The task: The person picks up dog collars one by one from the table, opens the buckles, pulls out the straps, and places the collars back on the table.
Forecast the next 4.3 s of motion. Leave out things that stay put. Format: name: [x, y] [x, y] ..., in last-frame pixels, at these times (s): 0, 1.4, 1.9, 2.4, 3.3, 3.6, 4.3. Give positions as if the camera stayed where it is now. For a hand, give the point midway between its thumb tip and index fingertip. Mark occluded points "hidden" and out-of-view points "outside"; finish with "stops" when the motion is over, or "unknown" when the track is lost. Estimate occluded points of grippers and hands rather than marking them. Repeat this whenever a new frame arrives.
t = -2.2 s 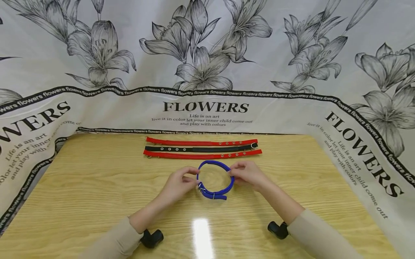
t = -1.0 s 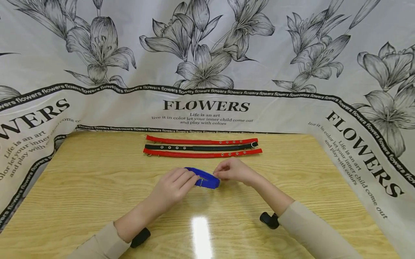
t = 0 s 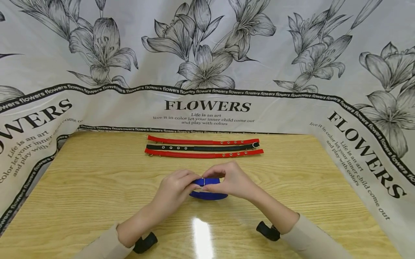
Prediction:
blue dog collar: [207, 191] [209, 194] [207, 194] [205, 186] [201, 186] [199, 186] [196, 187]
left hand: [208, 182] [202, 175] [203, 176] [212, 185] [206, 183] [204, 182] [200, 184]
right hand: [209, 184] [216, 177] [217, 180] [221, 178] [229, 169] [230, 169] [238, 166]

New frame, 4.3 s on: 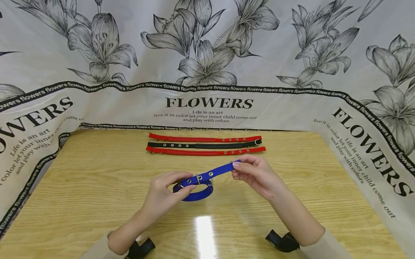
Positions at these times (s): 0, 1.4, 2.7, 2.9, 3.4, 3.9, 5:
blue dog collar: [197, 186] [199, 188] [203, 181] [203, 180] [202, 182] [199, 188] [204, 194]
left hand: [201, 182] [205, 179] [192, 177] [191, 177] [199, 176] [204, 178] [194, 176]
right hand: [240, 164] [222, 179] [229, 175] [230, 173] [228, 176] [222, 177] [229, 173]

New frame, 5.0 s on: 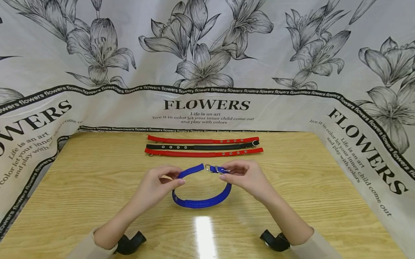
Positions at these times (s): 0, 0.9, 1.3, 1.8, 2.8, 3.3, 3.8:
blue dog collar: [202, 194] [198, 178] [196, 167] [197, 156] [203, 159] [202, 164] [202, 163]
left hand: [192, 177] [158, 156] [148, 151] [143, 151] [153, 155] [152, 154] [150, 154]
right hand: [227, 173] [256, 153] [266, 148] [273, 146] [270, 152] [266, 152] [266, 153]

